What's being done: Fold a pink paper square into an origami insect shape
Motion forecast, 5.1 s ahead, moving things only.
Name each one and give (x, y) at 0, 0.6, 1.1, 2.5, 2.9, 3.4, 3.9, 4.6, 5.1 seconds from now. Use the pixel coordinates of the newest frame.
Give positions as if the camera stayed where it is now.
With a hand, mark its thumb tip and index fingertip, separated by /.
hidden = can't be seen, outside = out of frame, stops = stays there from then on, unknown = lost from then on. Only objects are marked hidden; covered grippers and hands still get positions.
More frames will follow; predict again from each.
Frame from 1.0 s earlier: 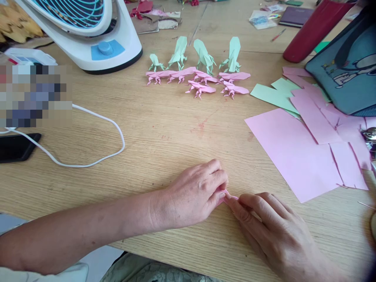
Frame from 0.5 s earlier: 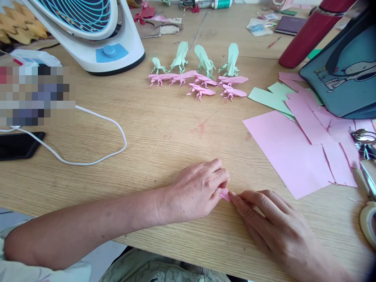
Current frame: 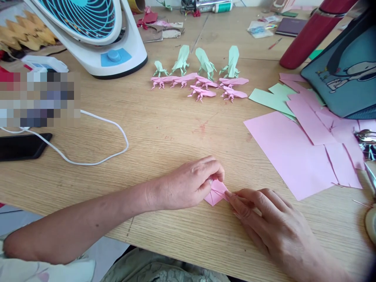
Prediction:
folded pink paper: (216, 193) (217, 193) (225, 193) (221, 197) (222, 191) (221, 194) (228, 197) (205, 208) (223, 189)
left hand: (207, 181)/(222, 185) (208, 184)/(225, 187) (222, 189)/(224, 187) (222, 190)/(222, 196) (215, 202)/(228, 196) (218, 207)/(224, 195) (230, 198)/(219, 196) (224, 207)/(220, 197) (252, 186)/(227, 171)
right hand: (243, 214)/(229, 200) (245, 213)/(229, 200) (245, 211)/(229, 197) (240, 202)/(226, 194) (240, 211)/(225, 198) (235, 209)/(226, 201) (242, 207)/(231, 187) (250, 206)/(240, 187) (235, 194)/(233, 185)

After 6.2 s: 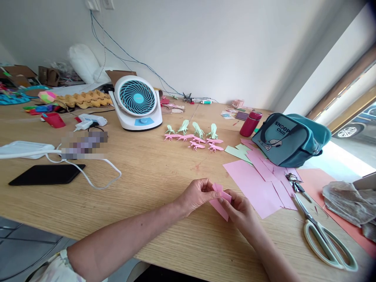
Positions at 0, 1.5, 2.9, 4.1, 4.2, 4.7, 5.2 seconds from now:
folded pink paper: (221, 202) (214, 211) (213, 214) (210, 214) (210, 213) (209, 211) (209, 210)
left hand: (226, 195)/(215, 194) (210, 206)/(207, 202) (211, 206)/(211, 204) (210, 207)/(208, 209) (209, 207)/(206, 211) (207, 208)/(209, 209) (204, 206)/(204, 209)
right hand: (218, 197)/(220, 206) (217, 208)/(224, 217) (218, 207)/(215, 215) (215, 211)/(211, 217) (214, 212)/(211, 219) (211, 211)/(211, 221) (211, 211)/(209, 215)

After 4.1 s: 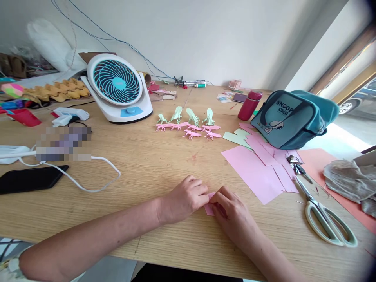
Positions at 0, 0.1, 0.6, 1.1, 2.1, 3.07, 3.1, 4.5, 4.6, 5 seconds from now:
left hand: (209, 199)/(207, 201) (208, 200)/(205, 203) (206, 201)/(208, 201) (203, 199)/(203, 201) (199, 196)/(200, 198) (200, 194)/(198, 198) (200, 194)/(198, 198) (196, 203)/(202, 202) stops
right hand: (214, 203)/(210, 209) (214, 203)/(211, 210) (210, 203)/(211, 213) (210, 203)/(208, 207) (216, 206)/(210, 207) (219, 211)/(203, 201) (219, 211)/(203, 201) (220, 214)/(207, 203) (221, 216)/(208, 204) (226, 218)/(212, 209)

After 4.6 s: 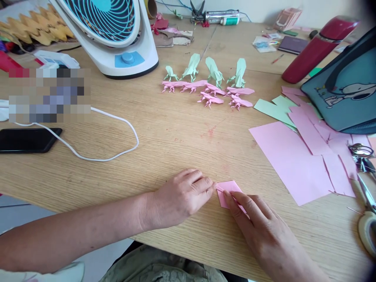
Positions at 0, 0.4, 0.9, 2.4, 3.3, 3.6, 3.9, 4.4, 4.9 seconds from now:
folded pink paper: (229, 193) (229, 196) (228, 197) (230, 206) (235, 180) (227, 174) stops
left hand: (207, 194)/(216, 189) (210, 193)/(214, 191) (220, 183)/(215, 183) (211, 222)/(228, 192) (253, 168)/(230, 165) (244, 161)/(228, 162) (242, 161)/(225, 163) (243, 162)/(228, 163) (243, 163)/(228, 165)
right hand: (240, 216)/(224, 196) (246, 217)/(228, 201) (244, 210)/(226, 205) (229, 191)/(232, 189) (234, 173)/(237, 176) (229, 166)/(233, 174) (225, 167)/(232, 176) (223, 168)/(231, 176) (225, 172)/(229, 176)

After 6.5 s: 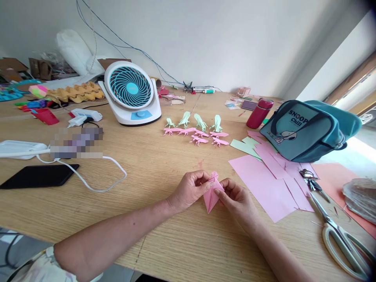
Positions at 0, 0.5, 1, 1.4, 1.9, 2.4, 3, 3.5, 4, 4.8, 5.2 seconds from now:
folded pink paper: (211, 194) (213, 197) (212, 200) (211, 200) (212, 209) (208, 210) (208, 212) (208, 201) (212, 196) (224, 191) (223, 193)
left hand: (218, 183)/(214, 187) (220, 185)/(215, 187) (223, 191)/(219, 188) (220, 186)/(219, 188) (221, 189)/(222, 199) (215, 188)/(216, 199) (215, 191)/(215, 202) (212, 181)/(217, 186) (211, 177)/(210, 181) (209, 173)/(211, 184) (216, 180)/(210, 186)
right hand: (216, 189)/(217, 193) (212, 190)/(215, 188) (211, 192)/(218, 197) (212, 191)/(214, 190) (220, 186)/(216, 187) (217, 190)/(212, 183) (219, 188)/(215, 191) (214, 192)/(213, 188) (203, 198)/(206, 192) (220, 187)/(225, 204) (218, 190)/(227, 207)

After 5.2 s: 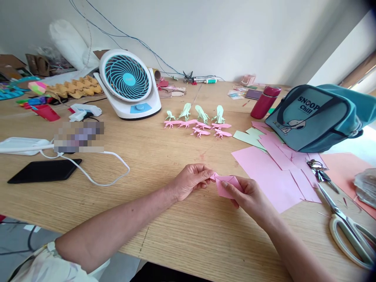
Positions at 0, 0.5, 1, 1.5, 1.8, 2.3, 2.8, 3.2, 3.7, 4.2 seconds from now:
folded pink paper: (226, 185) (225, 186) (225, 186) (224, 186) (225, 186) (222, 187) (225, 185) (224, 185) (222, 176) (216, 177)
right hand: (220, 182)/(230, 199) (219, 184)/(227, 198) (219, 182)/(227, 198) (219, 183)/(225, 198) (219, 181)/(224, 196) (216, 183)/(223, 198) (220, 180)/(225, 196) (220, 182)/(223, 196) (229, 182)/(217, 167) (219, 182)/(220, 169)

